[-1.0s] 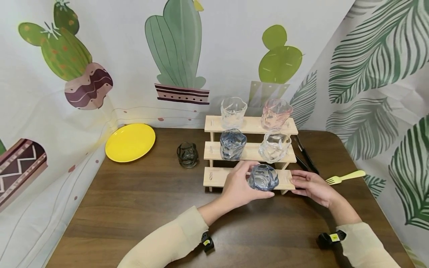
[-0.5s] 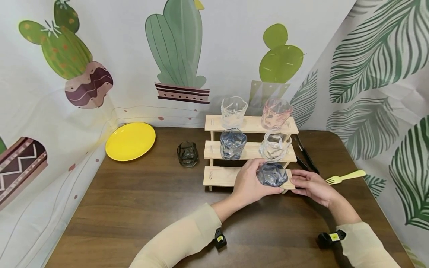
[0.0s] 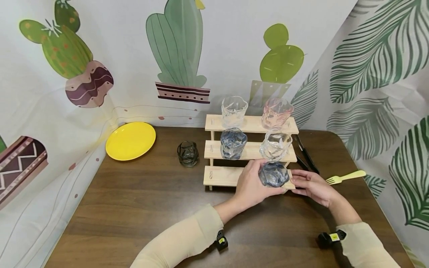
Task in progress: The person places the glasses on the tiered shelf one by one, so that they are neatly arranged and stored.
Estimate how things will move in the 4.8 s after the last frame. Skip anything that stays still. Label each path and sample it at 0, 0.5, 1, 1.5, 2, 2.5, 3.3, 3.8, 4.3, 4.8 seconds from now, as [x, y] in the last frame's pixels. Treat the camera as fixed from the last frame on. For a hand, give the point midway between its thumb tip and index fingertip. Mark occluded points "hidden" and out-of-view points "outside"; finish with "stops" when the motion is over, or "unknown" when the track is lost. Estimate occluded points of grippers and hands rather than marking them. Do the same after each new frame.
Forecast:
dark smoky textured glass: [188, 153] [188, 153] [188, 153] [188, 153] [187, 153] [187, 152] [183, 152] [180, 156] [191, 166] [213, 172]
left hand: [278, 175] [271, 179] [238, 180] [196, 161] [189, 150] [190, 150] [187, 151] [185, 156] [196, 167] [219, 174]

